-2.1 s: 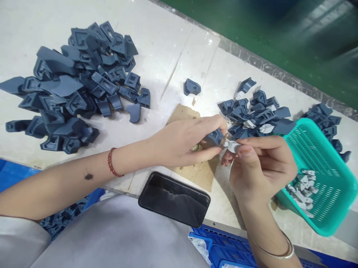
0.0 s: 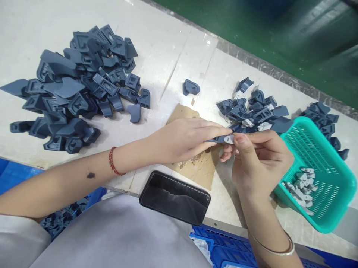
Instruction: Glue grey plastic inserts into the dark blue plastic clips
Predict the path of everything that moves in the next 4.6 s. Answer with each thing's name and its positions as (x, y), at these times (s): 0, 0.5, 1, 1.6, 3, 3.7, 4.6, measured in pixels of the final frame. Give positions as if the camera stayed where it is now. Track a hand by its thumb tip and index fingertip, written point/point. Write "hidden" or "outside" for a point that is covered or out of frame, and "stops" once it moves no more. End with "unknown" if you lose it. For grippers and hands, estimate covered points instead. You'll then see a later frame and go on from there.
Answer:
dark blue plastic clip: (220, 139) (222, 140) (216, 138) (215, 146) (220, 125) stops
grey plastic insert: (229, 139) (229, 138) (232, 140) (227, 147) hidden hidden hidden
dark blue plastic clip: (191, 87) (191, 87) (191, 87) (191, 87) (190, 97) (207, 105) (204, 106)
left hand: (214, 141)/(230, 134) (215, 142)/(233, 133) (219, 145)/(216, 139) (223, 153)/(210, 152) (180, 101)/(192, 100) (205, 115)/(215, 105) (206, 116)/(213, 103)
right hand: (235, 135)/(239, 145) (234, 133)/(237, 142) (224, 150)/(235, 136) (223, 151)/(222, 160) (261, 161)/(272, 161) unknown

